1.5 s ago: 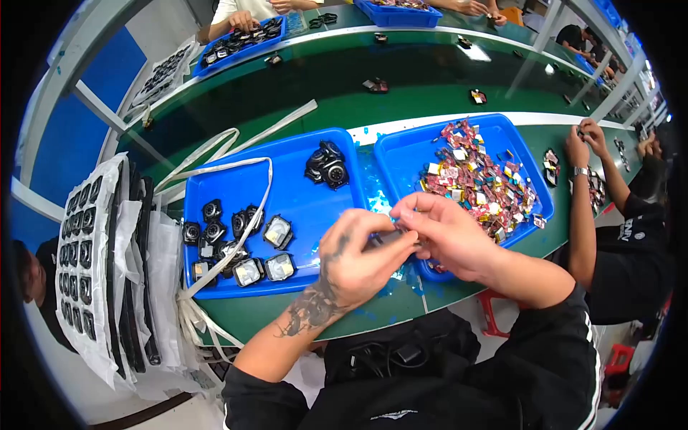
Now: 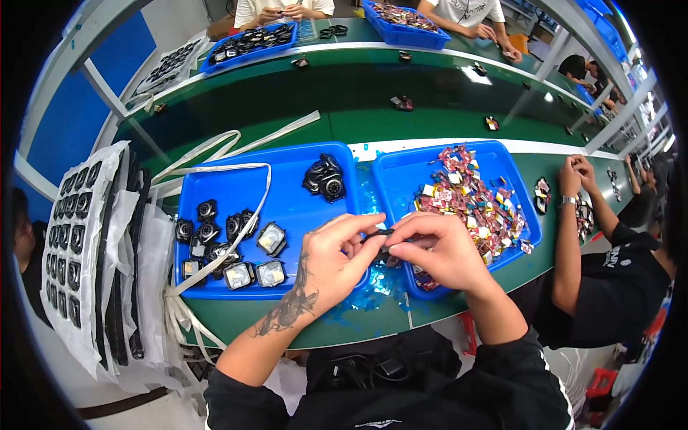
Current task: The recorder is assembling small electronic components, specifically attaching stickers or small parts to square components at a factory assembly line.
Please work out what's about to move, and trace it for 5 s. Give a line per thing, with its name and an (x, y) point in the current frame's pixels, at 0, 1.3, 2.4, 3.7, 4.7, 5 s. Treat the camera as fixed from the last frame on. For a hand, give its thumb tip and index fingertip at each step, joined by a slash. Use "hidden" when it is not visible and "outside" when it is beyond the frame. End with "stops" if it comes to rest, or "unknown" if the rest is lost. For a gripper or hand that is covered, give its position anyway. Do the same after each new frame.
black square watch case: (382, 235) (395, 224) (394, 222) (390, 235) (400, 237) (400, 234)
red circuit board with battery: (389, 258) hidden (386, 250) (410, 269) (411, 250) (408, 248)
left hand: (377, 241)/(380, 217) (387, 248)/(392, 208) (377, 232)/(384, 200) (393, 260)/(395, 238) (400, 267)/(406, 240) (397, 263)/(406, 235)
right hand: (395, 250)/(391, 243) (404, 241)/(405, 233) (394, 231)/(418, 201) (413, 259)/(405, 250) (416, 257)/(429, 242) (416, 254)/(433, 238)

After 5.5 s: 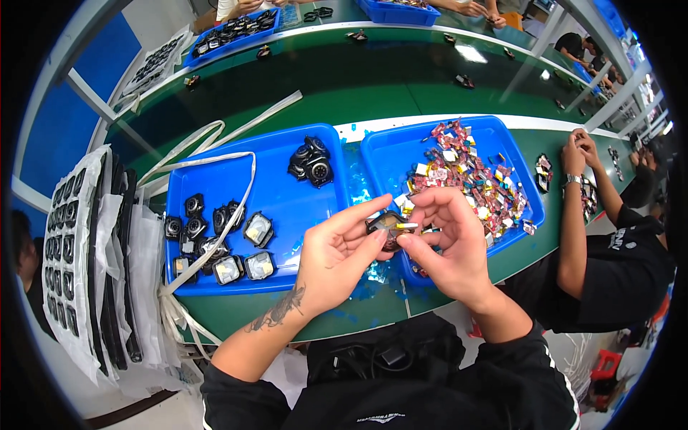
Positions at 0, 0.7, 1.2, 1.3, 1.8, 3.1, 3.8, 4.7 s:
black square watch case: (386, 228) (372, 230) (366, 219) (369, 220) (380, 238) (382, 225) (376, 228) (387, 93)
red circuit board with battery: (404, 228) (385, 231) (379, 224) (383, 218) (387, 241) (387, 219) (366, 231) (381, 88)
left hand: (385, 236)/(387, 197) (384, 233)/(386, 214) (382, 224)/(388, 202) (386, 228)/(387, 199) (394, 245)/(387, 205) (389, 237)/(386, 209) (378, 231)/(375, 205) outside
right hand: (402, 239)/(415, 201) (401, 240)/(399, 214) (405, 231)/(408, 208) (404, 228)/(408, 206) (391, 200)/(391, 196) (410, 237)/(419, 205) (400, 236)/(402, 207) (390, 96)/(392, 96)

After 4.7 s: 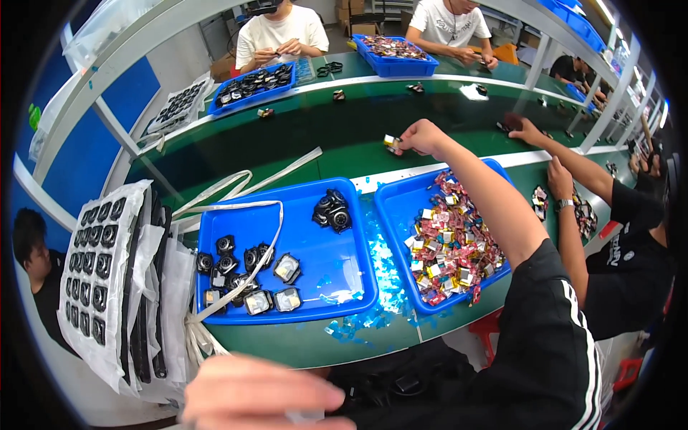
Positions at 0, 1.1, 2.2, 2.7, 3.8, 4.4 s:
black square watch case: (397, 147) (442, 145) stops
red circuit board with battery: (391, 143) (438, 141) stops
black square watch case: hidden (336, 193) (379, 253) (372, 251) (380, 255) (369, 248)
red circuit board with battery: hidden (448, 180) (435, 232) (451, 228) (423, 253) hidden
left hand: outside (343, 217)/(354, 199) (370, 243)/(388, 243) (375, 251)/(374, 228) (403, 276)/(402, 265) (390, 261)/(395, 258)
right hand: (399, 148)/(401, 148) (457, 192)/(456, 186) (439, 244)/(439, 231) (458, 224)/(459, 222) (408, 257)/(412, 252) (412, 271)/(412, 264)

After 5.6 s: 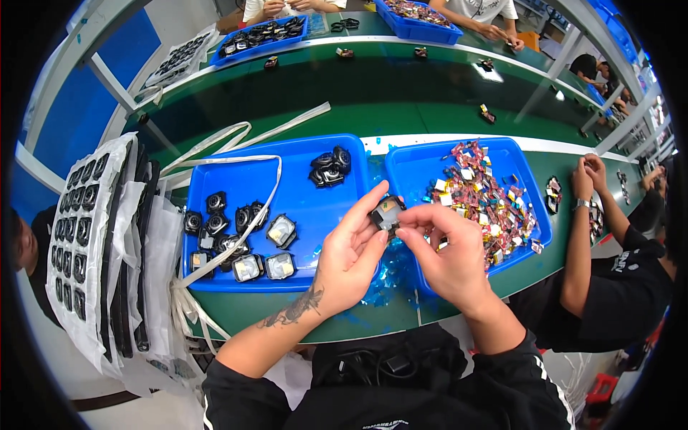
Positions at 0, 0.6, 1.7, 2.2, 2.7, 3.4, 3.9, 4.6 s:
black square watch case: (387, 213) (394, 215) (404, 224) (393, 213) (404, 235) (395, 228) (408, 113) (448, 112)
red circuit board with battery: hidden hidden (426, 234) (410, 234) (409, 239) (389, 235) (401, 107) (442, 107)
left hand: (386, 238)/(382, 184) (392, 243)/(393, 197) (391, 246)/(396, 206) (388, 239)/(404, 218) (401, 256)/(409, 245) (394, 248)/(396, 204) (289, 233)/(271, 216) (369, 218)/(372, 203)
right hand: (405, 231)/(405, 221) (400, 230)/(401, 224) (400, 231)/(428, 224) (416, 234)/(416, 221) (421, 253)/(425, 239) (401, 243)/(412, 207) (405, 120)/(416, 105) (374, 238)/(369, 232)

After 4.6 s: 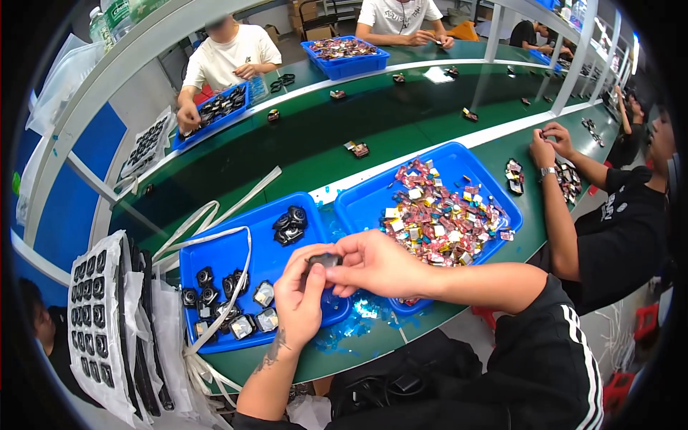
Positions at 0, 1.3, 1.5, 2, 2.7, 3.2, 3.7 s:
black square watch case: (323, 262) (328, 270) (326, 271) (322, 269) (331, 258) (339, 256) (338, 256)
red circuit board with battery: hidden (366, 258) (364, 261) (349, 282) hidden hidden hidden
left hand: (322, 264)/(324, 251) (360, 286)/(354, 279) (357, 286)/(353, 279) (344, 270)/(353, 269) (336, 277)/(319, 232) (343, 277)/(335, 240) (343, 280)/(333, 240)
right hand: (329, 280)/(328, 275) (357, 267)/(359, 262) (355, 271)/(359, 263) (372, 259)/(359, 247) (344, 271)/(336, 263) (348, 266)/(344, 258) (349, 266)/(359, 260)

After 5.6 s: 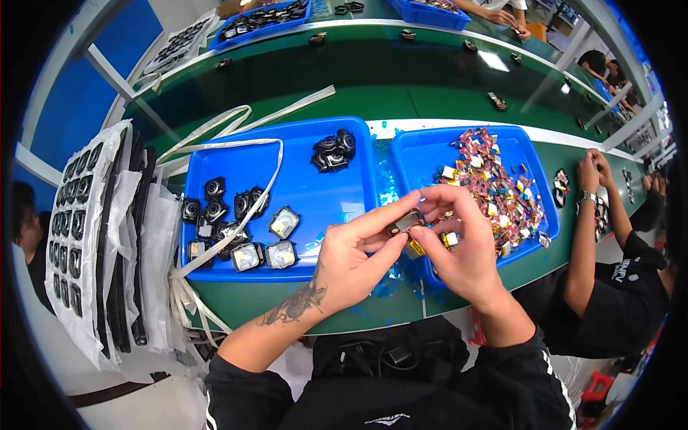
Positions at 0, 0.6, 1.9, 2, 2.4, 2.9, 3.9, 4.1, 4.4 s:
black square watch case: (404, 224) (397, 220) (451, 99) stops
red circuit board with battery: (416, 243) (406, 244) (446, 95) stops
black square watch case: (284, 223) (284, 223) (348, 210) (360, 185) (341, 190) (351, 194) (370, 208) (370, 202) (380, 209)
red circuit board with battery: hidden hidden hidden hidden hidden (506, 140) (402, 222) (401, 214) (407, 232)
left hand: (404, 238)/(413, 196) (392, 226)/(398, 196) (354, 190)/(342, 177) (354, 190)/(352, 172) (345, 188)/(353, 175) (353, 192)/(359, 169) (397, 226)/(393, 220) (394, 218)/(390, 217) (395, 222)/(395, 224)
right hand: (416, 227)/(428, 194) (410, 231)/(417, 195) (361, 208)/(364, 191) (371, 195)/(380, 182) (478, 147)/(484, 149) (504, 143)/(510, 142) (408, 220)/(413, 215) (419, 214)/(416, 205) (420, 210)/(411, 202)

